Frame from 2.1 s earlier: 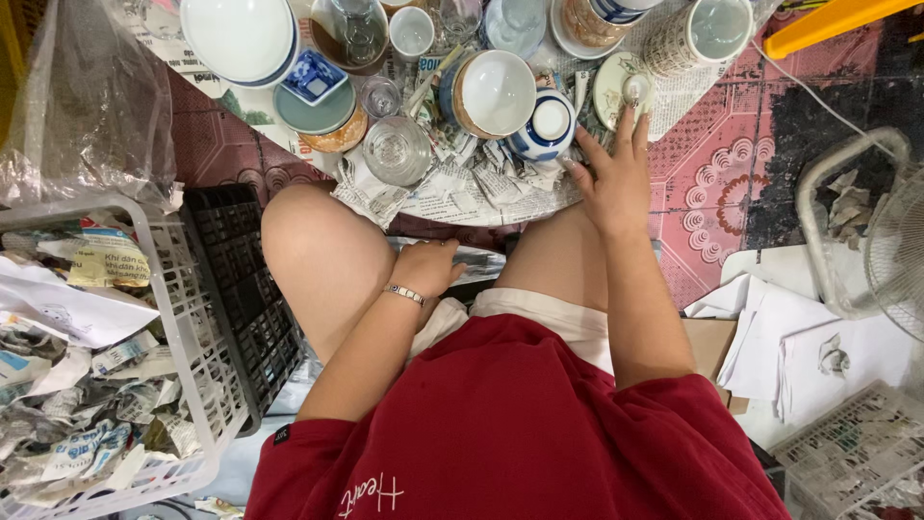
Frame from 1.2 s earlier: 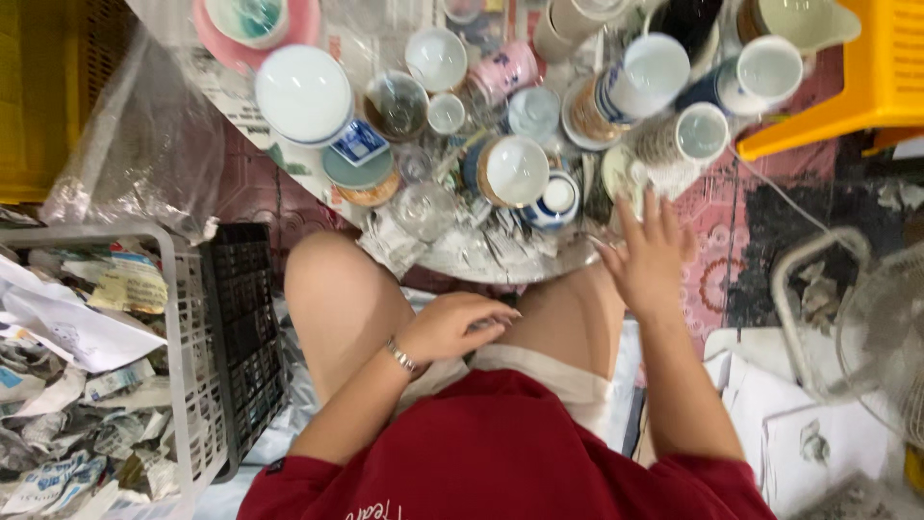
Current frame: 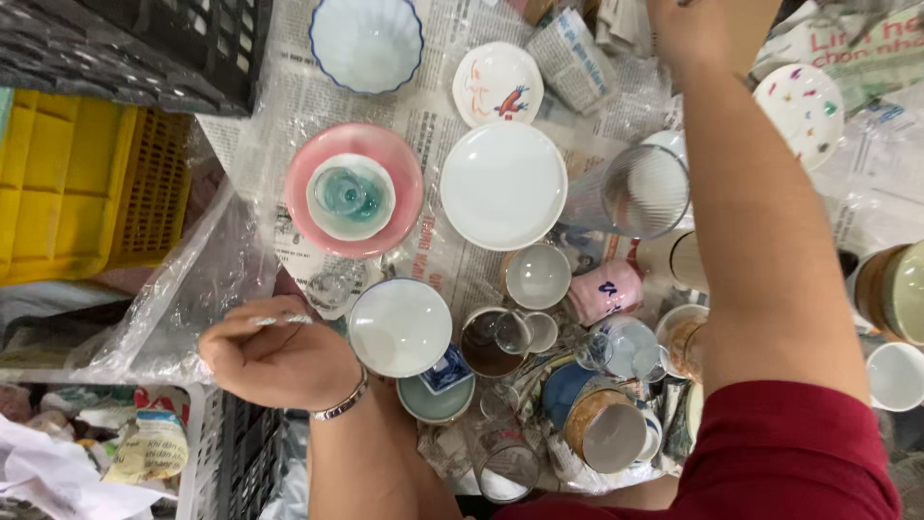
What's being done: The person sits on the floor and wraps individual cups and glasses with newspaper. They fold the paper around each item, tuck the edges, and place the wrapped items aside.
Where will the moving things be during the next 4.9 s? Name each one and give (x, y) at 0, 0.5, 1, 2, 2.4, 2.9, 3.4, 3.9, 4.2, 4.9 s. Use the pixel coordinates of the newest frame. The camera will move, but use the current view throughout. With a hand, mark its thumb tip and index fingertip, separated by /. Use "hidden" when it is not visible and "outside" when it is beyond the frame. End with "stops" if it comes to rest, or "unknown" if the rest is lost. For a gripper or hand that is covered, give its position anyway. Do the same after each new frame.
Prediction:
folded newspaper wad: (573, 61) (573, 61) (582, 62) (706, 441) outside outside (531, 515) (641, 490) (663, 410) hidden
blue and white checkered ceramic pot: (648, 433) (648, 433) (648, 433) (648, 433) (648, 433) (648, 433) (626, 406) (729, 428) (750, 452) (651, 401)
left hand: (213, 351)/(258, 325) (230, 329)/(271, 311) (233, 327)/(275, 305) (258, 323)/(296, 308) (477, 519)/(505, 468) outside/(562, 498) (509, 502)/(522, 480) (617, 470)/(614, 451) (644, 390)/(622, 387) (571, 450)/(559, 413)

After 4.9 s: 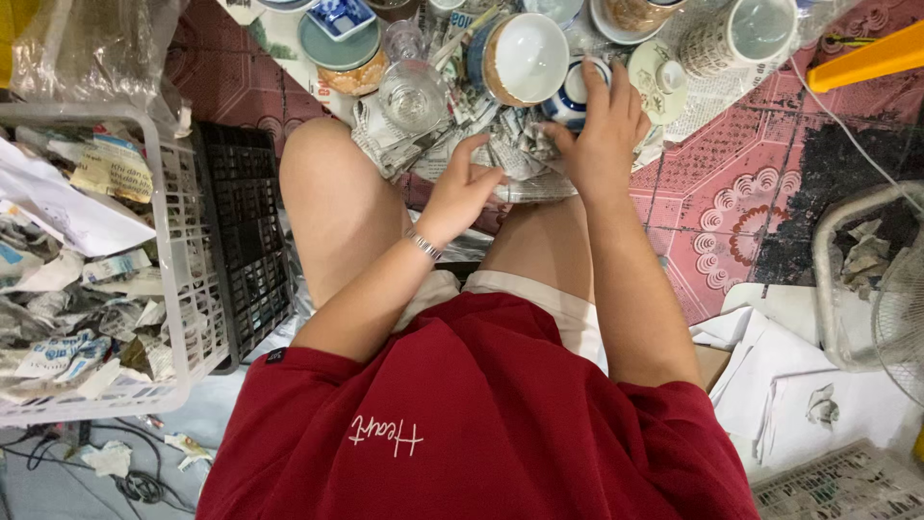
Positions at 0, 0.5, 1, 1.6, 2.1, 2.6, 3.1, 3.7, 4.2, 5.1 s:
blue and white checkered ceramic pot: (577, 92) (574, 80) (570, 64) stops
stack of blue and orange bowls: (518, 59) (518, 59) (492, 34) (443, 7) (456, 15) (463, 23) (463, 23) (463, 23) (463, 23) (490, 22)
clear drinking glass: (411, 98) (411, 98) (416, 82) (398, 77) (406, 78) (408, 79) (423, 83) (414, 91) (413, 91) (409, 79)
left hand: (496, 171)/(489, 141) (422, 133)/(353, 83) (437, 125)/(382, 55) (438, 110)/(369, 57) (442, 116)/(371, 60) (441, 113)/(375, 54) (427, 135)/(392, 76) (414, 130)/(379, 74) (432, 133)/(374, 77) (483, 177)/(478, 148)
right hand: (543, 134)/(588, 66) (508, 125)/(579, 29) (472, 85)/(502, 8) (457, 53)/outside (458, 60)/outside (442, 120)/(427, 34) (413, 129)/(422, 82) (411, 135)/(433, 56) (463, 121)/(518, 36) (484, 49)/(528, 30)

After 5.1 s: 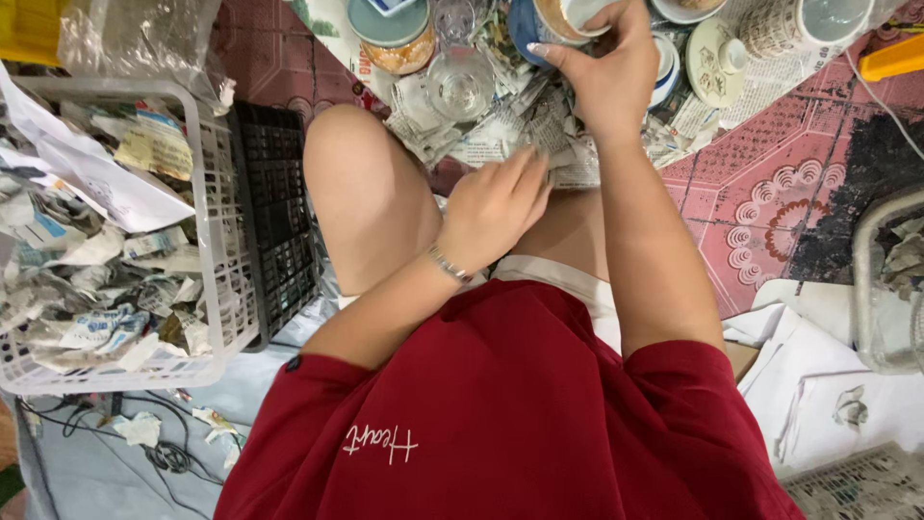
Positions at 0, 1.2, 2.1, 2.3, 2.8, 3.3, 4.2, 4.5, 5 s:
stack of blue and orange bowls: (560, 20) (568, 8) (581, 28) (586, 27) outside (563, 7) (551, 40) stops
newspaper sheet with colour photo: (508, 142) (542, 190) (531, 155) (493, 155) (501, 140) (512, 144) (529, 147) (517, 207) (605, 200)
left hand: (534, 181)/(532, 152) (532, 275)/(551, 245) (530, 182)/(503, 85) (530, 141)/(491, 46) (520, 143)/(498, 68) (530, 160)/(513, 79) (542, 174)/(546, 130) (526, 175)/(517, 114) (619, 324)/(628, 224)
right hand: (543, 46)/(593, 27) (547, 50)/(594, 30) (567, 84)/(610, 50) (568, 85)/(614, 56) (537, 32)/(590, 3) (542, 69)/(582, 31) (560, 101)/(593, 46) (559, 269)/(579, 174) (644, 220)/(632, 185)

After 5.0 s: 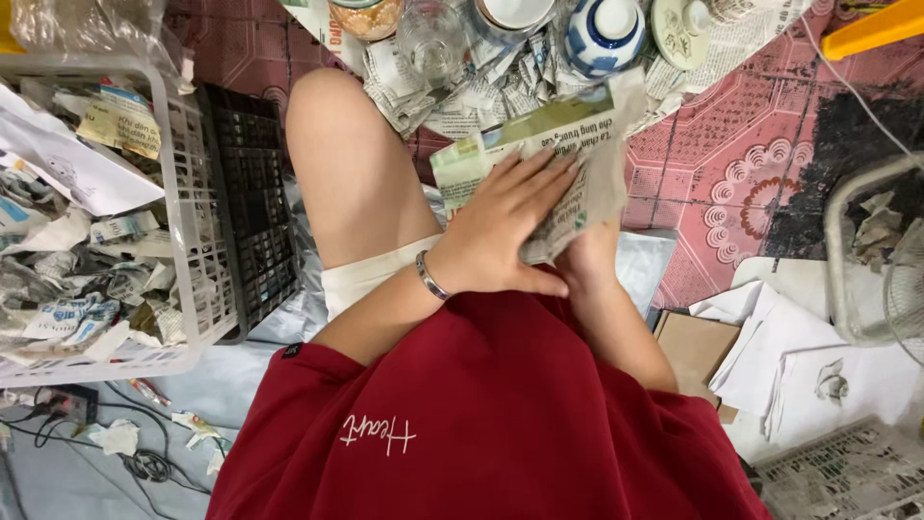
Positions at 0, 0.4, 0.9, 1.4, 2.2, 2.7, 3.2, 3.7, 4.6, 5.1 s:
newspaper sheet with colour photo: (549, 159) (513, 151) (521, 165) (518, 176) (514, 200) (486, 125) (407, 151) hidden hidden hidden
left hand: (563, 274)/(564, 172) (496, 216)/(495, 206) (512, 232)/(509, 222) (381, 160)/(386, 167) (392, 186)/(405, 154) (451, 201)/(432, 153) (371, 154)/(373, 129) unknown
right hand: (591, 181)/(581, 151) (517, 260)/(525, 183) (553, 212)/(531, 201) (613, 195)/(616, 174) (634, 199)/(621, 197) (575, 199)/(552, 200) (760, 47)/(790, 28) (779, 5)/(800, 5) outside outside

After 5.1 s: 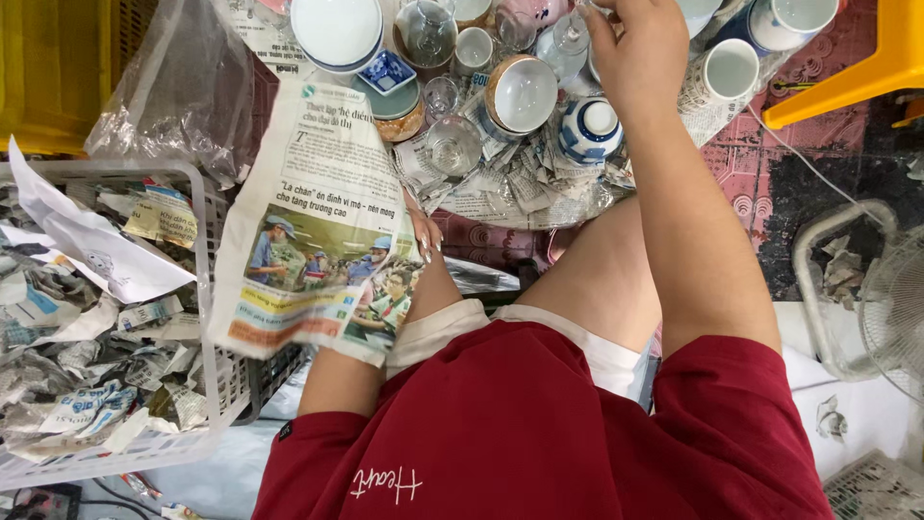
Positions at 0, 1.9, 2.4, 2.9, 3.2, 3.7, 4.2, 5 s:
newspaper sheet with colour photo: hidden (332, 220) (335, 215) (385, 253) (450, 195) (502, 203) (554, 216) (506, 197)
white mug with dark lettering pattern: (718, 77) (718, 77) (718, 77) (738, 93) (702, 187) (479, 346) (481, 345) (550, 237)

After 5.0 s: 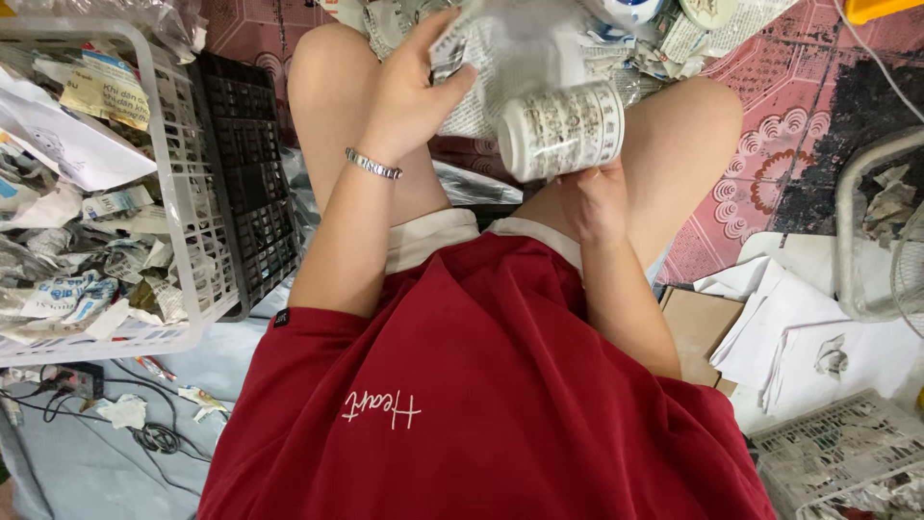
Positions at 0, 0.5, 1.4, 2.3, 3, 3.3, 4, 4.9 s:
newspaper sheet with colour photo: (513, 58) (484, 71) (500, 96) (500, 93) (467, 90) (457, 95) (375, 135) (408, 127)
white mug with dark lettering pattern: (562, 131) (563, 93) (506, 154) (505, 195) (510, 179) (506, 179) (429, 194) (409, 193)
left hand: (471, 70)/(457, 14) (454, 103)/(459, 40) (472, 160)/(494, 114) (468, 204)/(496, 152) (423, 228)/(393, 188) (379, 195)/(373, 192) (417, 243)/(395, 209) (421, 232)/(398, 168)
right hand: (590, 169)/(582, 133) (586, 132)/(578, 108) (613, 125)/(612, 103) (548, 152)/(528, 126) (539, 193)/(558, 122) (535, 193)/(555, 112) (452, 214)/(458, 132) (461, 175)/(479, 157)

